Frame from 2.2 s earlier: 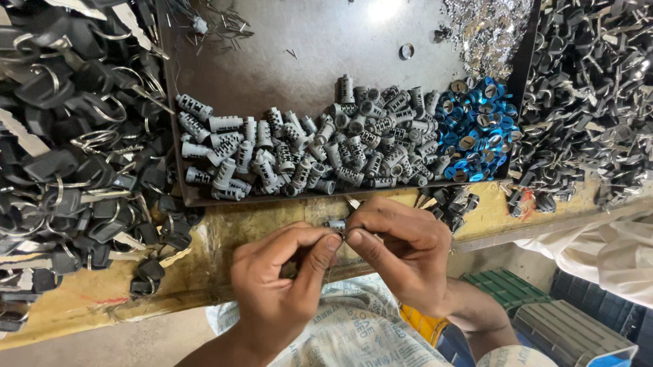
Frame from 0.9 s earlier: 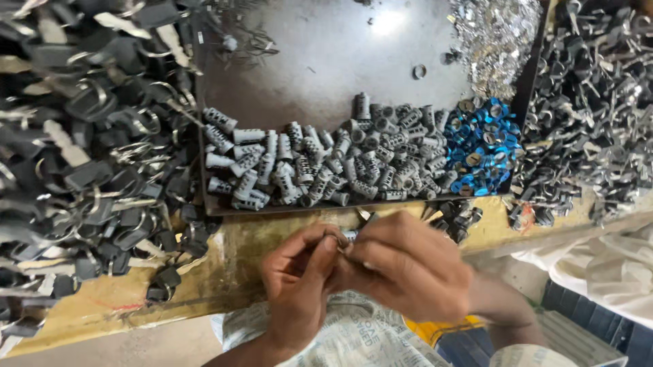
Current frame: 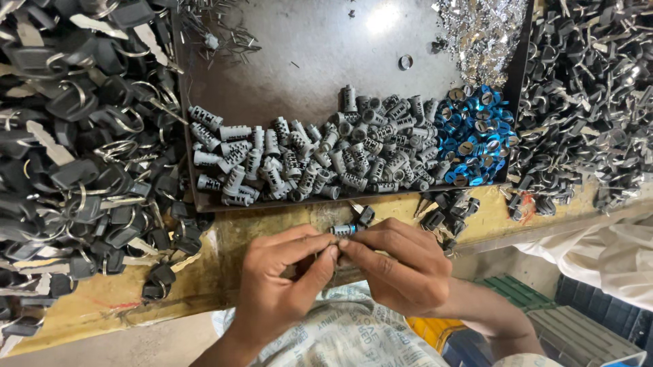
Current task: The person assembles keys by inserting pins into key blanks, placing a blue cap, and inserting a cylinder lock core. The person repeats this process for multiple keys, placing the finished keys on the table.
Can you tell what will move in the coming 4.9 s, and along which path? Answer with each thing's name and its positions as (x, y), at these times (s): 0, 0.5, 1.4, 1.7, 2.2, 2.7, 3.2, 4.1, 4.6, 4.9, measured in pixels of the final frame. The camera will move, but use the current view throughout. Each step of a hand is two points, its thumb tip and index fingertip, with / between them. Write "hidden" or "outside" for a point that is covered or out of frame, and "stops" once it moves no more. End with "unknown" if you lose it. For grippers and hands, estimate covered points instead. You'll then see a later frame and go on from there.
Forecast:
grey slotted lock core: hidden hidden hidden (334, 99) (355, 258) (345, 254) (351, 253) (320, 240) stops
small metal shutter plate: (337, 243) (319, 231) (317, 229) (318, 232) (341, 247) (338, 248) hidden hidden hidden hidden
left hand: (332, 253)/(339, 243) (317, 234)/(320, 230) (316, 233)/(318, 231) (317, 236)/(328, 238) (333, 253)/(339, 263) (334, 252)/(331, 249) (362, 262)/(346, 243) (317, 240)/(316, 230) (316, 240)/(315, 232) (318, 241)/(319, 235)
right hand: (350, 245)/(345, 235) (338, 85)/(334, 65) (327, 95)/(312, 83) (348, 101)/(333, 90) (362, 257)/(358, 234) (355, 257)/(356, 238) (352, 265)/(363, 241) (403, 64)/(404, 60) (415, 81)/(401, 61) (405, 166)/(390, 159)

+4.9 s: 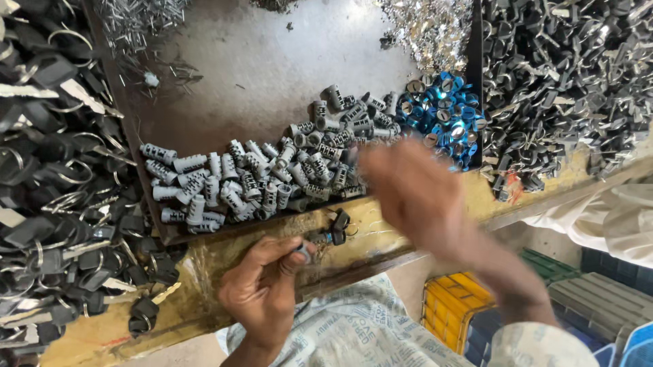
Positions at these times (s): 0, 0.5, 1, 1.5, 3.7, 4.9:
grey slotted lock core: (303, 253) (322, 274) (327, 290) (309, 275) hidden hidden
blue lock cap: hidden (331, 268) (328, 282) (313, 269) hidden hidden
left hand: (300, 249)/(299, 244) (318, 276)/(312, 267) (330, 293)/(331, 282) (315, 271)/(316, 258) (309, 243)/(318, 250) (321, 247)/(322, 246)
right hand: (369, 165)/(352, 161) (339, 272)/(338, 255) (326, 312)/(333, 280) (348, 244)/(346, 215) (351, 16)/(354, 5) (352, 42)/(346, 35)

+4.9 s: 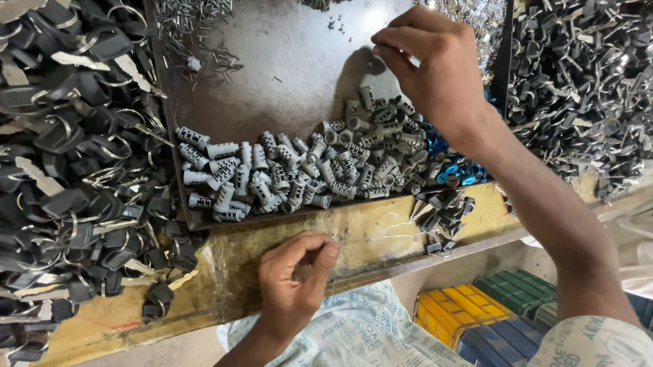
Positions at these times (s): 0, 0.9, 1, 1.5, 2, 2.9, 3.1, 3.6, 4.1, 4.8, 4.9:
small metal shutter plate: hidden hidden hidden (329, 238) (349, 243) (351, 248) (339, 239) (300, 237) (307, 245) (323, 250) (324, 248)
thin metal pin: hidden hidden hidden hidden hidden hidden hidden hidden (315, 270) (329, 253) hidden
left hand: (334, 248)/(335, 247) (335, 249)/(335, 248) (332, 248)/(335, 247) (325, 243)/(332, 241) (339, 246)/(344, 241) (345, 249)/(344, 247) (334, 251)/(332, 248) (299, 240)/(302, 241) (300, 252)/(309, 245) (315, 256)/(321, 243) (317, 258)/(325, 245)
right hand: (382, 49)/(378, 41) (388, 28)/(389, 32) (390, 32)/(389, 36) (397, 115)/(403, 133) (368, 238)/(364, 253) (365, 249)/(358, 259) (355, 230)/(349, 228) (301, 69)/(287, 70) (314, 260)/(333, 248) (338, 253)/(342, 234) (343, 260)/(340, 241)

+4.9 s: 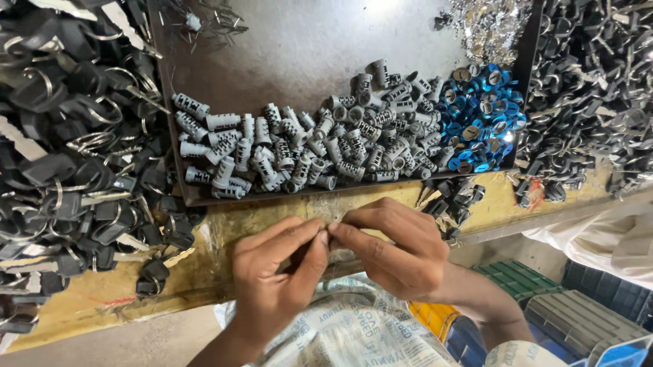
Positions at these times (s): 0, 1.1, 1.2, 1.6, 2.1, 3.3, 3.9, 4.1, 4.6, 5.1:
grey slotted lock core: hidden (376, 230) (377, 241) (370, 239) (362, 238) (358, 247) (359, 242) (360, 243) (361, 254) (361, 250)
small metal shutter plate: (326, 230) (356, 224) (361, 229) (356, 235) (354, 232) hidden hidden hidden hidden hidden
left hand: (319, 240)/(328, 227) (344, 229)/(355, 241) (347, 233)/(357, 245) (346, 240)/(352, 248) (348, 239)/(349, 245) (349, 246)/(339, 250) (340, 239)/(341, 248) (344, 238)/(343, 246) (348, 256)/(345, 259) (354, 255)/(345, 252)
right hand: (346, 243)/(345, 223) (386, 212)/(383, 200) (379, 237)/(383, 218) (368, 247)/(373, 216) (362, 235)/(381, 229) (356, 250)/(374, 234) (362, 252)/(368, 228) (360, 255)/(370, 229) (363, 263)/(376, 240) (362, 261)/(377, 239)

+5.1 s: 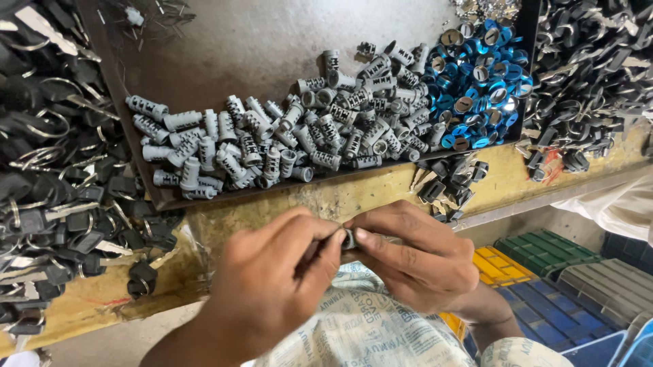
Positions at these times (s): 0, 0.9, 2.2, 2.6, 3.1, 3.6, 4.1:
grey slotted lock core: (348, 240) (304, 219) (356, 253) (353, 247) (351, 240) (347, 238) (329, 242)
blue lock cap: hidden hidden (353, 251) (350, 245) (347, 239) (344, 236) (334, 241)
pair of black-headed keys on a ring: hidden hidden hidden hidden hidden (500, 235) (360, 256)
left hand: (341, 245)/(333, 242) (301, 217)/(298, 213) (349, 261)/(334, 253) (352, 288)/(354, 270) (345, 238)/(345, 226) (347, 241)/(349, 225) (329, 243)/(339, 235)
right hand: (352, 250)/(360, 228) (474, 39)/(479, 44) (358, 261)/(361, 240) (346, 288)/(364, 269) (449, 183)/(471, 170) (525, 235)/(481, 236) (364, 252)/(372, 242)

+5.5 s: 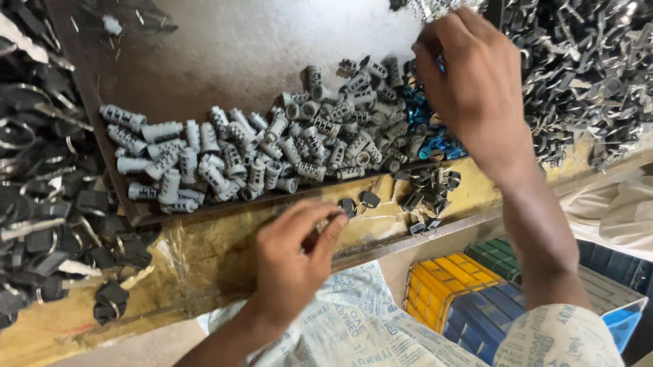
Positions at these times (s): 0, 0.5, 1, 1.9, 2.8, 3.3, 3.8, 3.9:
small metal shutter plate: hidden (314, 224) (313, 222) (323, 231) (325, 237) (309, 233) (286, 221) (290, 220)
left hand: (344, 217)/(338, 207) (310, 224)/(324, 225) (309, 223)/(308, 218) (318, 234)/(316, 233) (320, 239)/(325, 234) (302, 240)/(306, 236) (286, 225)/(288, 222) (289, 225)/(291, 222)
right hand: (423, 48)/(430, 44) (344, 130)/(353, 140) (318, 4)/outside (341, 219)/(331, 225) (340, 235)/(336, 229) (318, 236)/(319, 223) outside (252, 8)/outside

